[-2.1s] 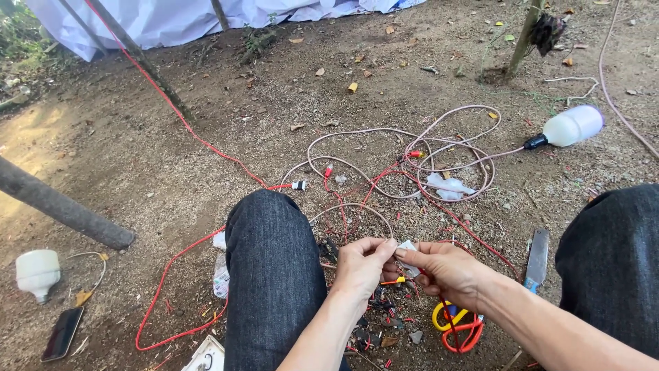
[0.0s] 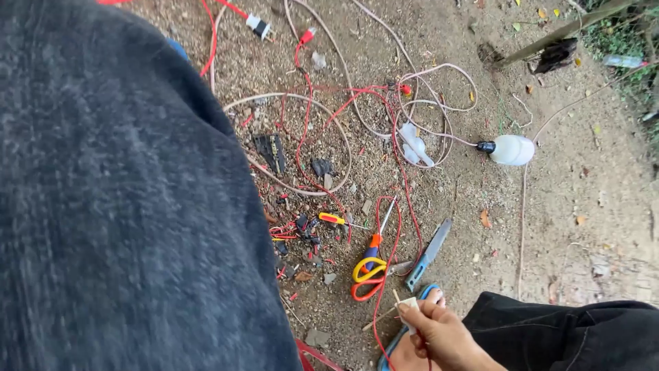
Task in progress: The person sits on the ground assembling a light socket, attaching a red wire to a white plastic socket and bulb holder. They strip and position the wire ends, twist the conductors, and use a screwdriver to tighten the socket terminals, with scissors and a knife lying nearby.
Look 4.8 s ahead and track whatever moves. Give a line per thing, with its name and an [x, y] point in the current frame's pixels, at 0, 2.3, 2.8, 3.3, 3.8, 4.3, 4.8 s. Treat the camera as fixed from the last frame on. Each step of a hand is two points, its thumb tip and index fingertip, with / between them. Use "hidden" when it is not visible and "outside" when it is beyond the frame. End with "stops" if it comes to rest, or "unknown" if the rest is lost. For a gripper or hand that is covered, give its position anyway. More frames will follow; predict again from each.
white plastic plug with red wire: [409, 310] [407, 309] [411, 301] [479, 262] [526, 245] [506, 241] [497, 242]
right hand: [402, 307]/[409, 319] [399, 309]/[404, 316] [403, 298]/[401, 301] [472, 259]/[466, 262] [526, 233]/[520, 237] [506, 230]/[500, 235] [496, 230]/[482, 230]

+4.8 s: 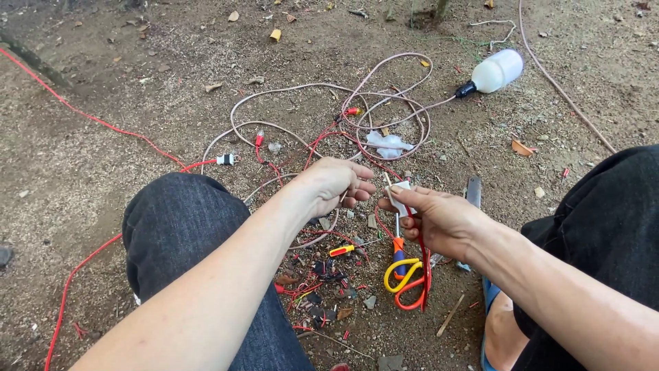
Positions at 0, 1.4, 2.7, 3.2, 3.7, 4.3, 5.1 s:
small brass pin: [343, 196] [371, 191] [346, 161] [374, 185] stops
left hand: [352, 188]/[368, 175] [376, 182]/[383, 172] [347, 169]/[355, 166] [370, 189]/[379, 198] [373, 176]/[374, 194] [374, 181]/[367, 198] [371, 186]/[369, 202]
right hand: [388, 190]/[387, 194] [382, 181]/[372, 190] [383, 184]/[378, 192] stops

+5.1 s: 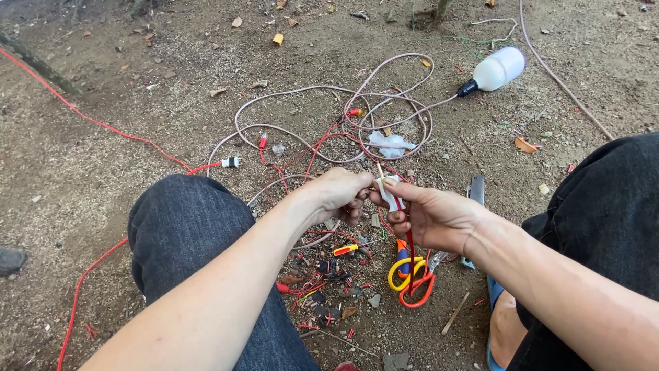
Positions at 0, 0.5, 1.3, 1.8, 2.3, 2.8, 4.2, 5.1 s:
left hand: [372, 185]/[370, 200] [374, 185]/[371, 200] [372, 167]/[368, 190] [374, 174]/[379, 179] [377, 188]/[376, 184] [375, 188]/[372, 188] [373, 179]/[375, 177] [373, 183]/[372, 187]

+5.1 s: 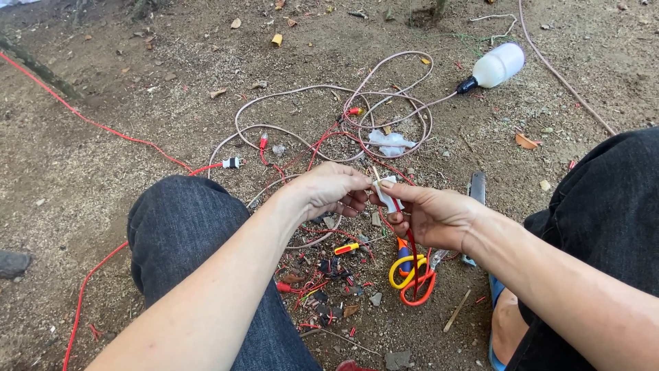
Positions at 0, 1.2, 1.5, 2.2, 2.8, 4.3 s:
left hand: [372, 182]/[371, 186] [374, 190]/[374, 191] [375, 184]/[371, 198] [369, 188]/[357, 201] [368, 190]/[356, 203] [371, 190]/[368, 196]

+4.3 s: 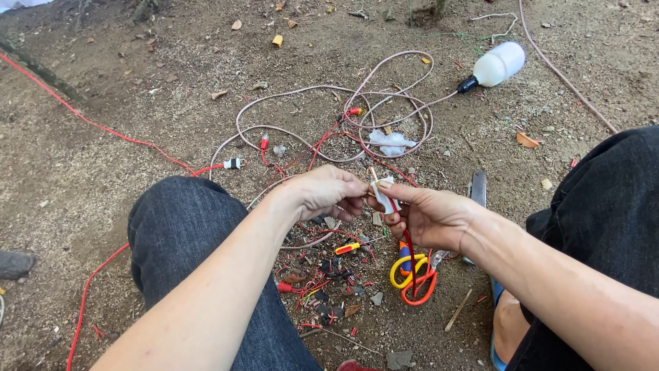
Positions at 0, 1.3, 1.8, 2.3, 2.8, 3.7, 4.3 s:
white plastic plug with red wire: [384, 196] [382, 199] [381, 202] [387, 206] [391, 214] [381, 207] [371, 193]
left hand: [371, 190]/[368, 196] [371, 191]/[368, 200] [370, 191]/[364, 201] [371, 199]/[371, 207] [372, 207]/[361, 222] [361, 193]/[358, 220] [356, 188]/[355, 204]
right hand: [377, 185]/[375, 192] [375, 188]/[374, 194] [374, 194]/[379, 199] [377, 198]/[383, 205] [381, 203]/[393, 214] [373, 197]/[370, 205] [363, 179]/[362, 192]

